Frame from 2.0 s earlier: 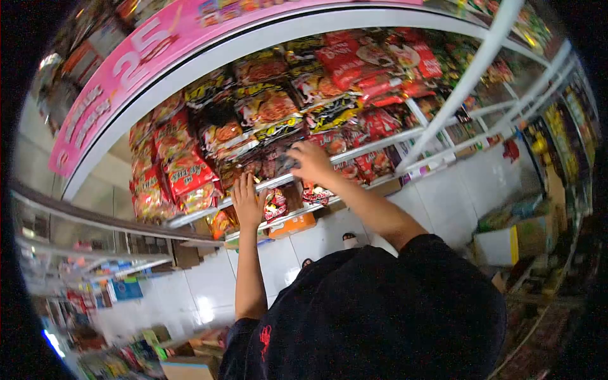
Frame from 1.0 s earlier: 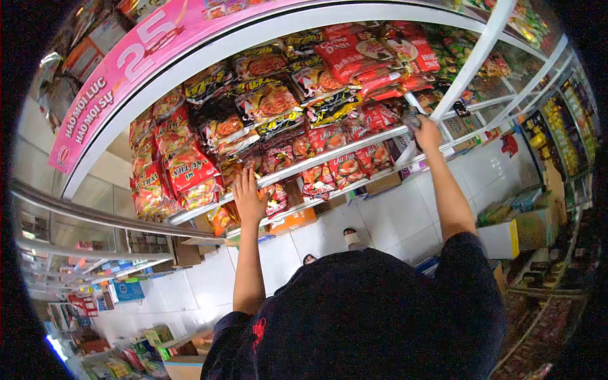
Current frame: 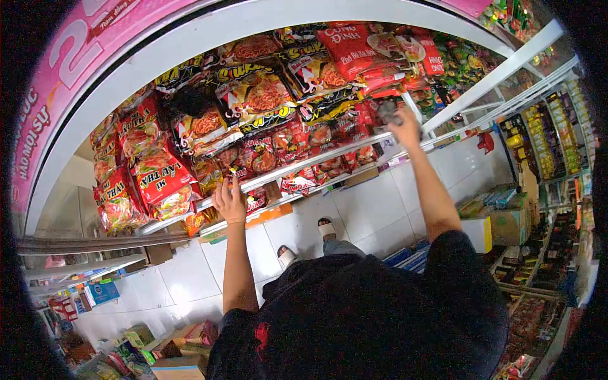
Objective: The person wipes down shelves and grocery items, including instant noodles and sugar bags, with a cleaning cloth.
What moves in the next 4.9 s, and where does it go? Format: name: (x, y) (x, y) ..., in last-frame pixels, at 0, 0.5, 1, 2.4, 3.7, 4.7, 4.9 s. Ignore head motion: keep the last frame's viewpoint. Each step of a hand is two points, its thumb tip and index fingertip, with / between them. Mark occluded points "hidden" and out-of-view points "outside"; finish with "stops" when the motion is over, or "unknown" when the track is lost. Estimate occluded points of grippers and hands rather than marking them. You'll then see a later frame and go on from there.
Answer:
dark grey patterned cleaning cloth: (389, 113) (398, 112) (315, 149) (241, 191) outside hidden hidden
left hand: (240, 190)/(234, 176) (238, 191)/(234, 178) (239, 199)/(231, 183) (283, 217)/(277, 200) unknown
right hand: (387, 125)/(393, 115) (393, 123)/(399, 110) (311, 159)/(309, 144) (255, 200)/(239, 199) (479, 18)/outside unknown

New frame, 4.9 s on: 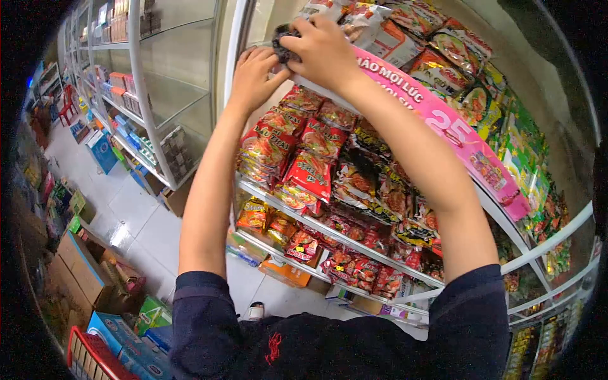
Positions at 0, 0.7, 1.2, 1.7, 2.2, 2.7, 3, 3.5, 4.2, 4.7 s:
dark grey patterned cleaning cloth: (286, 42) (467, 148) (526, 228) (529, 241) (523, 225) (524, 224) (524, 225) (493, 185) (446, 145) (326, 72)
left hand: (287, 71)/(280, 60) (284, 58)/(282, 52) (270, 57)/(273, 50) (276, 56)/(275, 51) (281, 57)/(279, 52) (283, 58)/(281, 54) (287, 59)/(286, 54) (359, 97)/(347, 59) (434, 167)/(457, 149) (332, 74)/(328, 49)
right hand: (294, 58)/(288, 44) (463, 165)/(470, 156) (524, 230)/(529, 226) (527, 232)/(529, 231) (522, 226)/(527, 225) (521, 226)/(526, 225) (522, 226)/(527, 227) (483, 187)/(490, 185) outside/(220, 366) outside/(362, 377)

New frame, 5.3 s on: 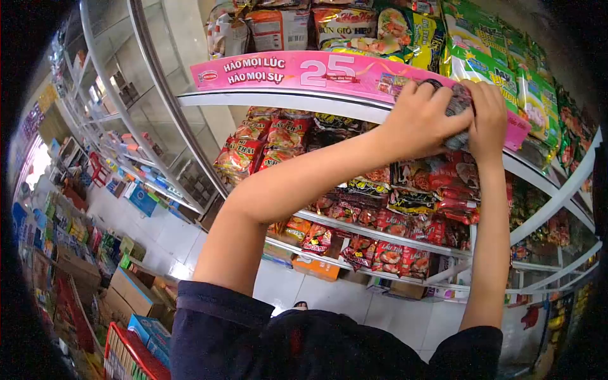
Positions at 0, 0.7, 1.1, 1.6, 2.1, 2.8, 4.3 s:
dark grey patterned cleaning cloth: (456, 109) (202, 93) (200, 87) (209, 75) (199, 93) (212, 81) (233, 97)
left hand: (441, 133)/(465, 113) (206, 89)/(194, 77) (199, 79)/(199, 69) (212, 67)/(213, 66) (194, 84)/(203, 78) (207, 80)/(207, 77) (263, 111)/(259, 98)
right hand: (466, 99)/(466, 83) (462, 94)/(462, 78) (385, 86)/(376, 60) (324, 93)/(307, 71) (326, 92)/(310, 72) (340, 82)/(325, 64) (338, 85)/(331, 68)

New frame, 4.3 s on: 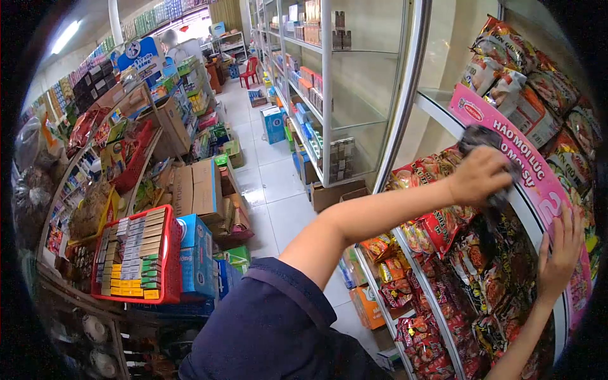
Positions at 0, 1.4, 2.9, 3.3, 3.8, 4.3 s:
dark grey patterned cleaning cloth: (486, 157) (496, 175) (490, 161) (550, 253) (522, 204) (503, 170)
left hand: (499, 194)/(506, 183) (474, 170)/(491, 150) (476, 159)/(483, 149) (483, 166)/(484, 153) stops
right hand: (556, 233)/(562, 218) (494, 188)/(502, 165) (493, 173)/(491, 153) (544, 259)/(551, 244) (523, 212)/(527, 193) (499, 181)/(501, 165)

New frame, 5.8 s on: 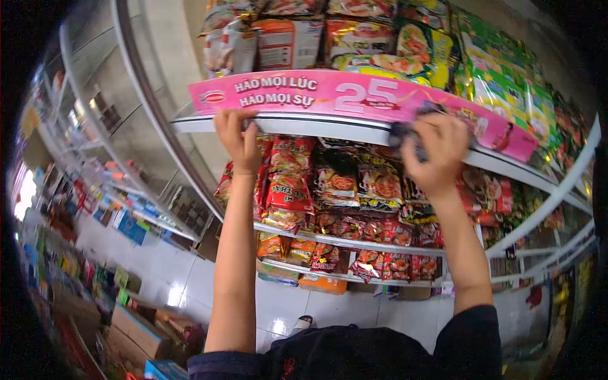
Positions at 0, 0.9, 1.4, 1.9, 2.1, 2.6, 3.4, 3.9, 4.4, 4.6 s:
dark grey patterned cleaning cloth: (418, 135) (520, 168) (435, 145) (423, 141) (507, 145) (345, 89) (214, 95) (395, 110) (530, 157) (542, 166)
left hand: (252, 124)/(252, 116) (254, 120)/(251, 108) (253, 119)/(252, 107) (254, 125)/(254, 111) (244, 124)/(246, 111) (199, 122)/(196, 110) (195, 128)/(192, 115) (197, 130)/(193, 114) stops
right hand: (411, 139)/(416, 127) (519, 163)/(526, 158) (429, 146)/(441, 135) (428, 141)/(437, 128) (505, 134)/(515, 130) (342, 84)/(344, 68) (208, 108)/(195, 96) (389, 113)/(392, 96) (527, 157)/(538, 153) (543, 164)/(551, 159)

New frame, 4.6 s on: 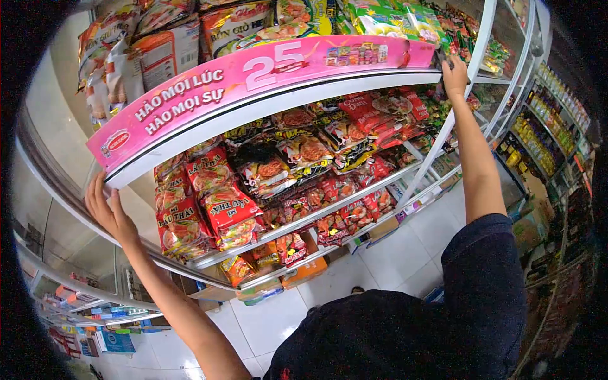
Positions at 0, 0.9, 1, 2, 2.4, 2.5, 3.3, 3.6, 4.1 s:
dark grey patterned cleaning cloth: (444, 65) (441, 67) (446, 65) (227, 137) (100, 169) (89, 178) (96, 165) (191, 225) (332, 196)
left hand: (113, 188)/(103, 171) (108, 191)/(96, 177) (108, 192)/(96, 177) (241, 172)/(194, 124) (109, 188)/(87, 155) (93, 195)/(70, 164) (89, 178)/(89, 175) (188, 243)/(173, 220) (327, 205)/(328, 188)
right hand: (444, 62)/(449, 56) (444, 65)/(444, 62) (452, 62)/(451, 58) (232, 104)/(223, 97) (179, 135)/(156, 104) (204, 100)/(191, 83) (227, 85)/(218, 77) (348, 180)/(347, 179) (441, 147)/(446, 138)

